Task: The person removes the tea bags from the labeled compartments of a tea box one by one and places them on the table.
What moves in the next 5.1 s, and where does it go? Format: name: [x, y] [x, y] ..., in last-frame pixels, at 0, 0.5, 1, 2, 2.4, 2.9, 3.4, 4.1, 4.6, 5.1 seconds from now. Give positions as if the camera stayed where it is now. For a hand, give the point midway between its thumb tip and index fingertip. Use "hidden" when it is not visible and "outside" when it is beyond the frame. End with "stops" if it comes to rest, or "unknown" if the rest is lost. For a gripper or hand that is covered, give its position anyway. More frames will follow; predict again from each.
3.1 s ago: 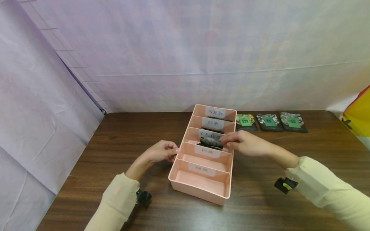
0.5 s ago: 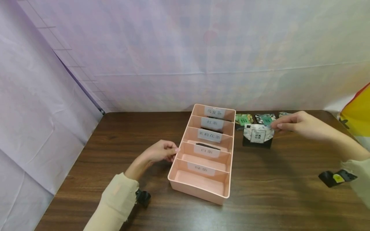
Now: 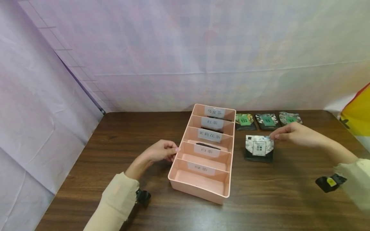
white and black tea bag: [259, 148] [256, 154] [255, 154] [253, 145] [252, 142] [251, 142] [253, 142] [252, 139] stops
right hand: [275, 135] [272, 136] [265, 145] [259, 144] [258, 141] [258, 140] [259, 133] [256, 125] [243, 126] [230, 136]

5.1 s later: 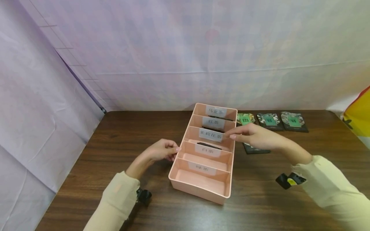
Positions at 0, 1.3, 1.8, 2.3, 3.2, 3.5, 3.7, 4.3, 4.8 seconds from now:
green and black tea bag: [209, 146] [209, 146] [209, 146] [209, 146] [209, 146] [209, 146] [210, 147] [216, 146] [219, 135]
right hand: [231, 136] [224, 152] [225, 151] [222, 152] [221, 151] [224, 151] [226, 150] [230, 142] [234, 130]

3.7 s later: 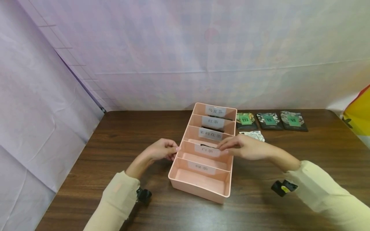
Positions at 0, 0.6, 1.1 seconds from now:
green and black tea bag: [210, 146] [216, 145] [218, 135]
right hand: [225, 149] [229, 141] [234, 130]

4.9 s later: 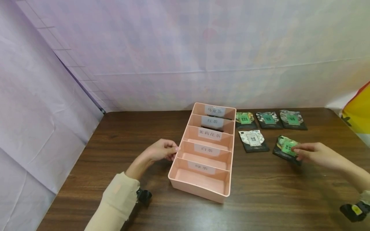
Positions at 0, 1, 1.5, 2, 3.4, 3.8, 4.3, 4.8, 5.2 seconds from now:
green and black tea bag: [288, 150] [279, 141] stops
right hand: [296, 148] [289, 141] [287, 140] [287, 136] [263, 121] [253, 120] [240, 123] [232, 127] [230, 128]

